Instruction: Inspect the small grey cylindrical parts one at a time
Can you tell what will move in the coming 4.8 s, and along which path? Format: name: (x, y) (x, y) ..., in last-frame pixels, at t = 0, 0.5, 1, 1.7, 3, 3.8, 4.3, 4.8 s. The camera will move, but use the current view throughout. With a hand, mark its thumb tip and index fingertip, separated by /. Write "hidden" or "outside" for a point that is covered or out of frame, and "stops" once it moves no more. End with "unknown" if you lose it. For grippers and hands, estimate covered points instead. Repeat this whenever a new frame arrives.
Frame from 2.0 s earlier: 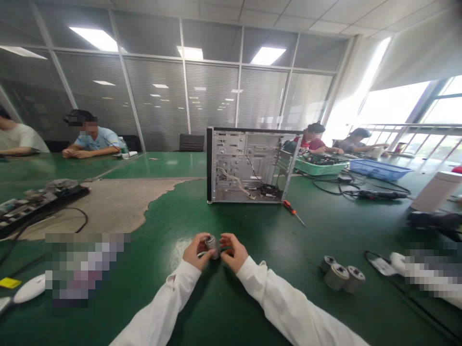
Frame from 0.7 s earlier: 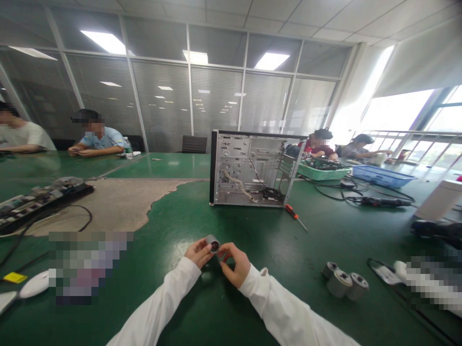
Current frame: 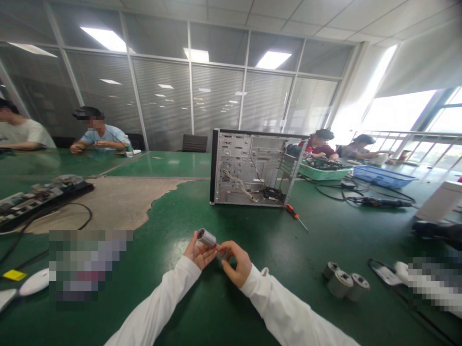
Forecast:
grey metal cylinder: (206, 238) (217, 248) (221, 254) (222, 251) (220, 248) (216, 252) (217, 252) (212, 248)
left hand: (198, 232)/(215, 242) (218, 247)/(213, 243) (226, 264)/(221, 242) (221, 258)/(224, 246) (218, 258)/(218, 241) (208, 245)/(221, 244) (217, 253)/(218, 242) (213, 247)/(214, 240)
right hand: (228, 265)/(220, 251) (229, 254)/(224, 246) (226, 249)/(224, 245) (225, 251)/(225, 242) (221, 260)/(227, 241) (230, 245)/(229, 239) (222, 262)/(219, 243) (215, 257)/(216, 236)

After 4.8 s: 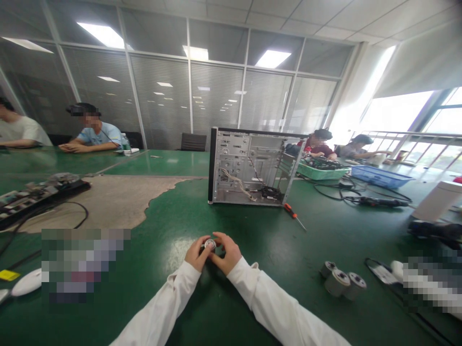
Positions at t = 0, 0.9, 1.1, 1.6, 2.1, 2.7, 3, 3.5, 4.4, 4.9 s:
grey metal cylinder: (210, 247) (208, 248) (210, 248) (209, 250) (209, 250) (209, 250) (209, 250) (209, 247) (370, 314) (353, 299)
left hand: (211, 247)/(212, 239) (206, 257)/(211, 236) (204, 254)/(208, 235) (201, 251)/(205, 235) (200, 251)/(206, 236) (200, 251)/(206, 236) (200, 251)/(206, 236) (201, 250)/(206, 236) (202, 246)/(204, 230) (202, 247)/(204, 231)
right hand: (212, 256)/(213, 235) (215, 240)/(213, 238) (224, 243)/(222, 242) (234, 240)/(231, 234) (233, 241)/(230, 236) (234, 241)/(230, 236) (235, 243)/(229, 237) (211, 258)/(211, 239) (372, 318)/(388, 303) (262, 285)/(251, 265)

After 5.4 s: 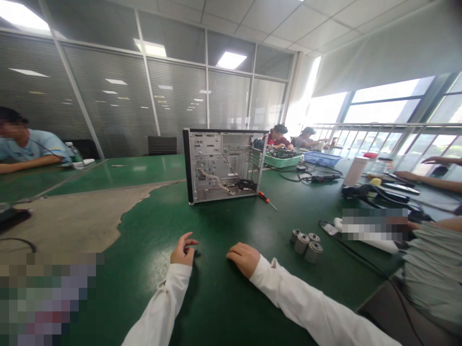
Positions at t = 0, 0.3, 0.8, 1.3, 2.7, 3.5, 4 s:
grey metal cylinder: (314, 239) (314, 239) (314, 239) (316, 240) (202, 244) (204, 240) (208, 243)
left hand: (191, 249)/(192, 234) (191, 249)/(192, 234) (191, 249)/(193, 234) (191, 249)/(193, 234) (192, 252)/(192, 236) (202, 249)/(200, 234) (206, 251)/(209, 242)
right hand: (236, 254)/(227, 257) (302, 237)/(301, 231) (318, 245)/(318, 244) (322, 248)/(310, 230) (206, 253)/(202, 233) (216, 245)/(213, 230) (217, 245)/(213, 231)

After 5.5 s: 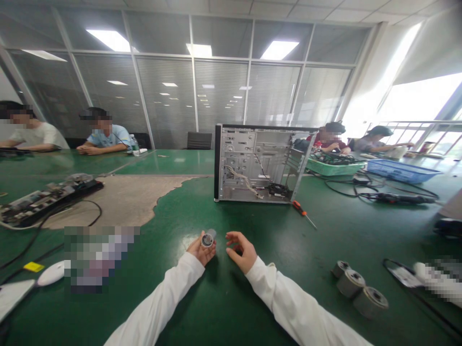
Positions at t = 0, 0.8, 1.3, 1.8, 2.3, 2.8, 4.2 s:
grey metal cylinder: (209, 238) (222, 249) (219, 245) (214, 238) (215, 242) (223, 248) (219, 244)
left hand: (205, 232)/(209, 237) (217, 242)/(225, 248) (209, 234)/(227, 252) (205, 232)/(218, 241) (222, 253)/(211, 235) (226, 263)/(221, 238) (220, 252)/(217, 234)
right hand: (230, 251)/(228, 235) (226, 260)/(228, 234) (228, 256)/(230, 231) (228, 250)/(227, 234) (228, 247)/(225, 236) (225, 258)/(227, 236) (225, 256)/(222, 235)

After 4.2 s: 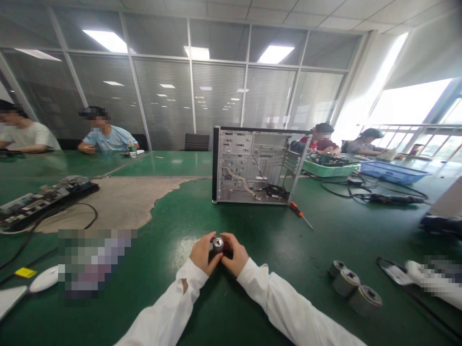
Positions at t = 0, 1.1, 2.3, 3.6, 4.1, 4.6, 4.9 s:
grey metal cylinder: (218, 246) (217, 246) (218, 248) (373, 317) (372, 299) (370, 284) (370, 284)
left hand: (219, 254)/(216, 235) (219, 256)/(217, 239) (203, 234)/(206, 234) (210, 238)/(210, 235) stops
right hand: (224, 257)/(221, 237) (234, 243)/(231, 241) (250, 234)/(248, 231) (375, 330)/(391, 303) unknown

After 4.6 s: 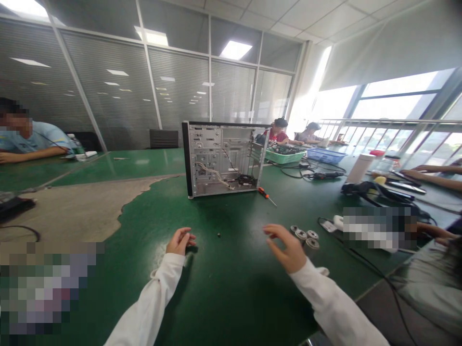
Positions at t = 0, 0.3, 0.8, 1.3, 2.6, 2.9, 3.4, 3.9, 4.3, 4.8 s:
grey metal cylinder: (300, 237) (300, 237) (300, 237) (300, 237) (298, 240) (298, 241) (299, 239) (288, 238) (214, 240) (195, 240)
left hand: (190, 233)/(190, 230) (190, 233)/(190, 231) (192, 234)/(192, 231) (193, 233)/(192, 230) (193, 233)/(192, 230) (192, 233)/(191, 230) (193, 233)/(192, 231) (193, 233)/(192, 231) (191, 234)/(190, 231) (198, 246)/(196, 229)
right hand: (274, 242)/(268, 231) (220, 245)/(211, 243) (309, 224)/(309, 221) (316, 233)/(315, 232) (297, 243)/(294, 233) (297, 244)/(294, 234) (298, 242)/(296, 233) (284, 244)/(282, 234) (213, 251)/(207, 228) (210, 245)/(206, 223)

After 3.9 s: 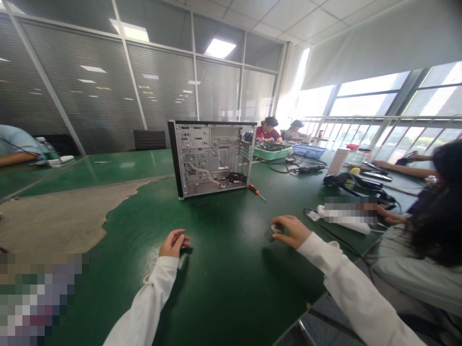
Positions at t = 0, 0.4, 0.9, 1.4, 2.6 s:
grey metal cylinder: (276, 230) (207, 239) (188, 241) (189, 239) (196, 241)
left hand: (185, 234)/(184, 232) (183, 235)/(182, 233) (191, 246)/(188, 229) (191, 245)/(191, 234) (191, 236)/(192, 237)
right hand: (274, 236)/(272, 227) (206, 249)/(199, 227) (203, 244)/(198, 223) (203, 241)/(200, 224) (202, 248)/(198, 229)

